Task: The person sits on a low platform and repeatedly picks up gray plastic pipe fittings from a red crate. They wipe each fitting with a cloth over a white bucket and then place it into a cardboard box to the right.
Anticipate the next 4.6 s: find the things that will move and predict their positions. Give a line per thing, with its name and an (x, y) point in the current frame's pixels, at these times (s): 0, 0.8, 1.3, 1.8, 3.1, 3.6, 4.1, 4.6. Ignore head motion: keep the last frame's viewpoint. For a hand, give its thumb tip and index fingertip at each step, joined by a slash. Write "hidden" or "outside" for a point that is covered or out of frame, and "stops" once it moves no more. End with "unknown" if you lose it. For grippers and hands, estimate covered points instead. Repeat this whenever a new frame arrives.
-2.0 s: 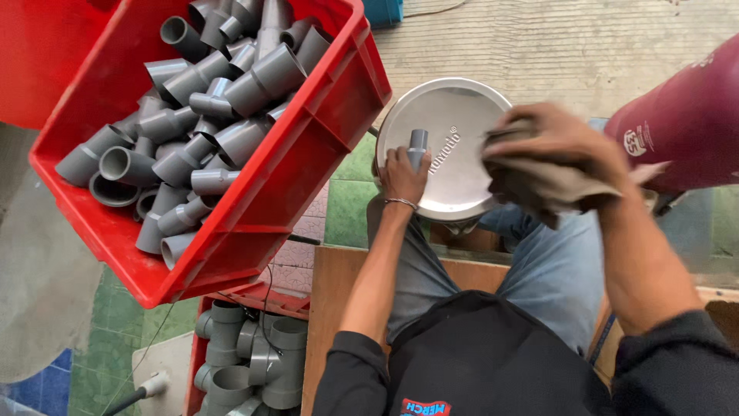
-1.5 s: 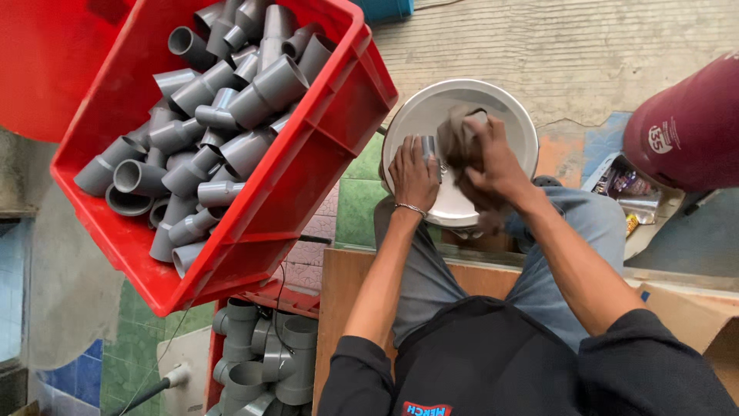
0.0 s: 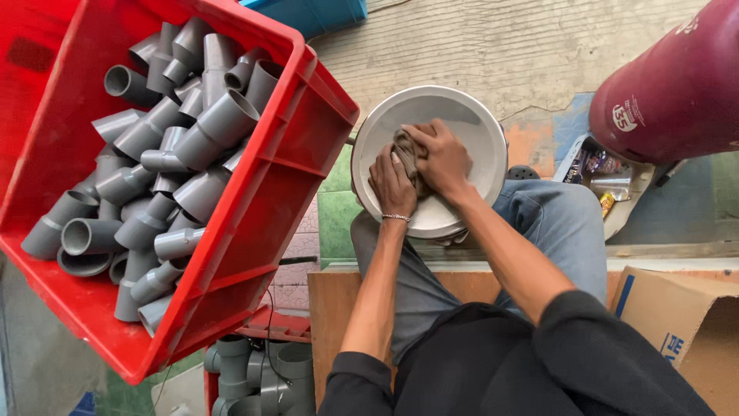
small gray pipe fitting: hidden (405, 160) (407, 148) (411, 156) (407, 150) (422, 150) hidden hidden
brown wiping cloth: (409, 159) (429, 196) (426, 189) (421, 149) (417, 145) (431, 185) (426, 149) (424, 153)
left hand: (394, 157)/(394, 141) (396, 150)/(395, 137) (402, 148)/(403, 134) (401, 149)/(402, 134) (404, 149)/(402, 136) (414, 141)/(419, 133) (409, 143)/(411, 136) (413, 140)/(406, 121)
right hand: (416, 148)/(406, 134) (426, 174)/(422, 156) (427, 175)/(422, 159) (418, 141)/(416, 127) (413, 139)/(414, 126) (431, 167)/(426, 150) (427, 145)/(426, 133) (430, 143)/(417, 126)

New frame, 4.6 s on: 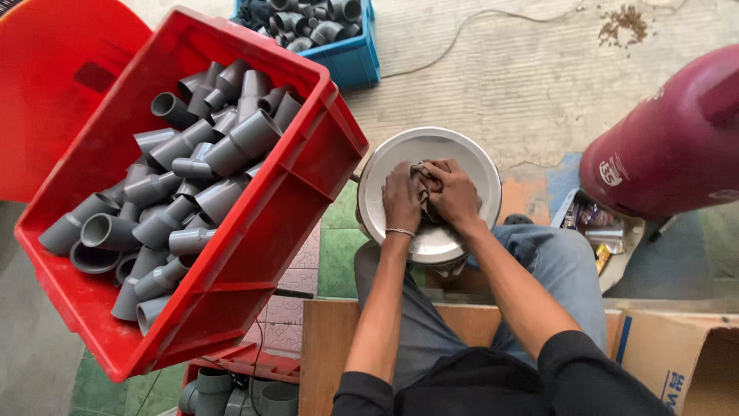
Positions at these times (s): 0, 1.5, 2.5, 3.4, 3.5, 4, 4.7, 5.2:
small gray pipe fitting: hidden (416, 190) (420, 190) (429, 195) (430, 186) (429, 191) (427, 199) (423, 188)
brown wiping cloth: (426, 190) (430, 227) (432, 240) (441, 246) (441, 221) (439, 200) (442, 243) (435, 207)
left hand: (416, 176)/(411, 161) (406, 181)/(411, 176) (405, 177)/(412, 174) (416, 178)/(420, 176) (421, 177)/(423, 173) (412, 178)/(417, 175) (419, 175)/(419, 172) (414, 180)/(415, 178)
right hand: (431, 181)/(421, 165) (436, 214)/(430, 202) (437, 219)/(432, 208) (444, 225)/(443, 209) (443, 204)/(442, 192) (433, 194)/(429, 177) (447, 230)/(439, 214) (441, 202)/(434, 183)

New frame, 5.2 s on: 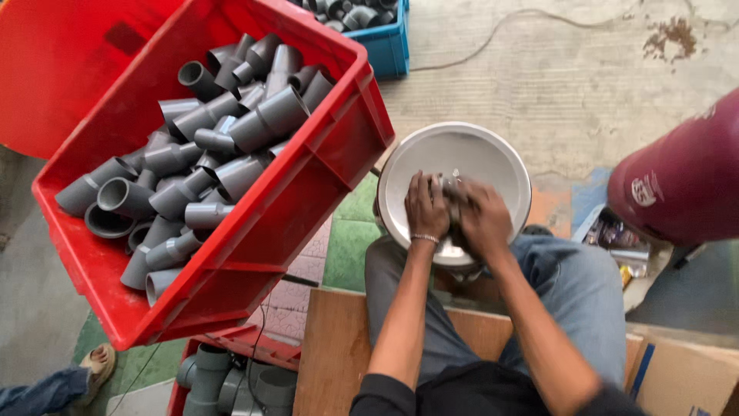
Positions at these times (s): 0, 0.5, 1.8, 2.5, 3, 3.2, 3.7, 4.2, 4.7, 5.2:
brown wiping cloth: (455, 208) (460, 227) (458, 206) (464, 213) (467, 192) (464, 188) (456, 206) (461, 206) (461, 213) (466, 208)
left hand: (437, 177)/(437, 176) (438, 177)/(441, 176) (439, 179)/(440, 175) (449, 182)/(450, 174) (452, 180)/(445, 175) (452, 183)/(449, 175) (438, 183)/(440, 182) (442, 183)/(446, 178) stops
right hand: (461, 203)/(457, 182) (470, 219)/(464, 198) (467, 209)/(461, 187) (473, 203)/(470, 182) (470, 188)/(466, 163) (472, 186)/(460, 157) (466, 203)/(460, 179) (474, 208)/(471, 180) (473, 209)/(467, 193) (473, 206)/(471, 182)

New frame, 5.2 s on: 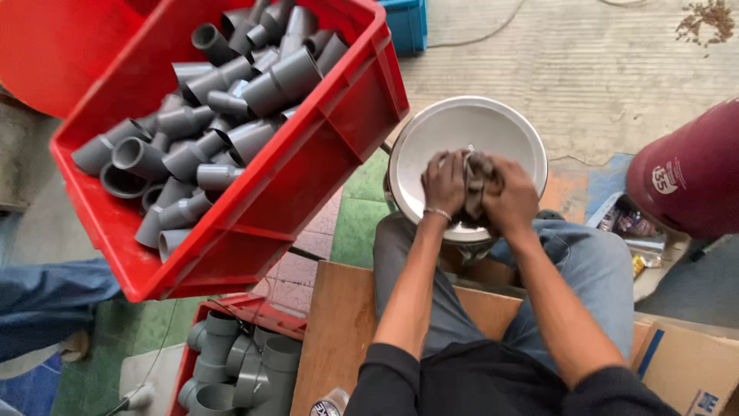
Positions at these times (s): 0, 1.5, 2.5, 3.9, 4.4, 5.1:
small gray pipe fitting: hidden (465, 165) hidden (449, 162) hidden hidden
brown wiping cloth: (477, 185) (474, 195) (465, 181) (467, 202) (466, 196) (467, 192)
left hand: (455, 155)/(462, 154) (455, 157)/(458, 151) (442, 155)/(454, 157) (441, 160)/(445, 155) (442, 163)/(441, 153) (444, 158)/(457, 158)
right hand: (484, 183)/(484, 158) (481, 190)/(483, 171) (476, 175)/(478, 161) (475, 199)/(473, 181) (475, 194)/(472, 172) (478, 186)/(479, 169)

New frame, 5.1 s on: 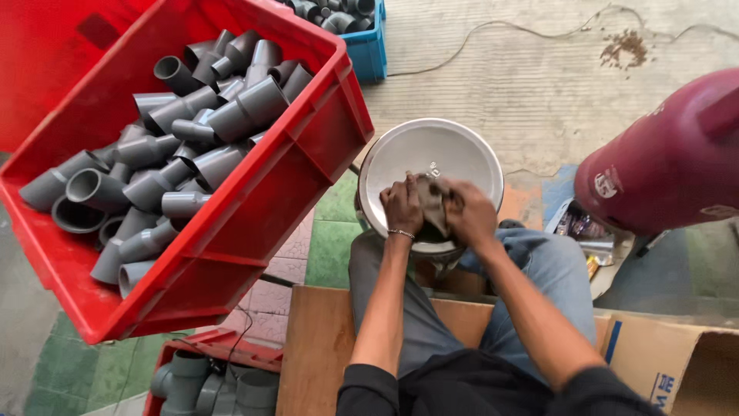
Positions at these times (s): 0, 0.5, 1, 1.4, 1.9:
brown wiping cloth: (432, 208) (430, 209) (430, 206) (434, 228) (435, 217)
right hand: (442, 202)/(442, 186) (441, 207)/(439, 190) (440, 201)/(441, 188) (437, 220)/(438, 204) (438, 216)/(439, 196)

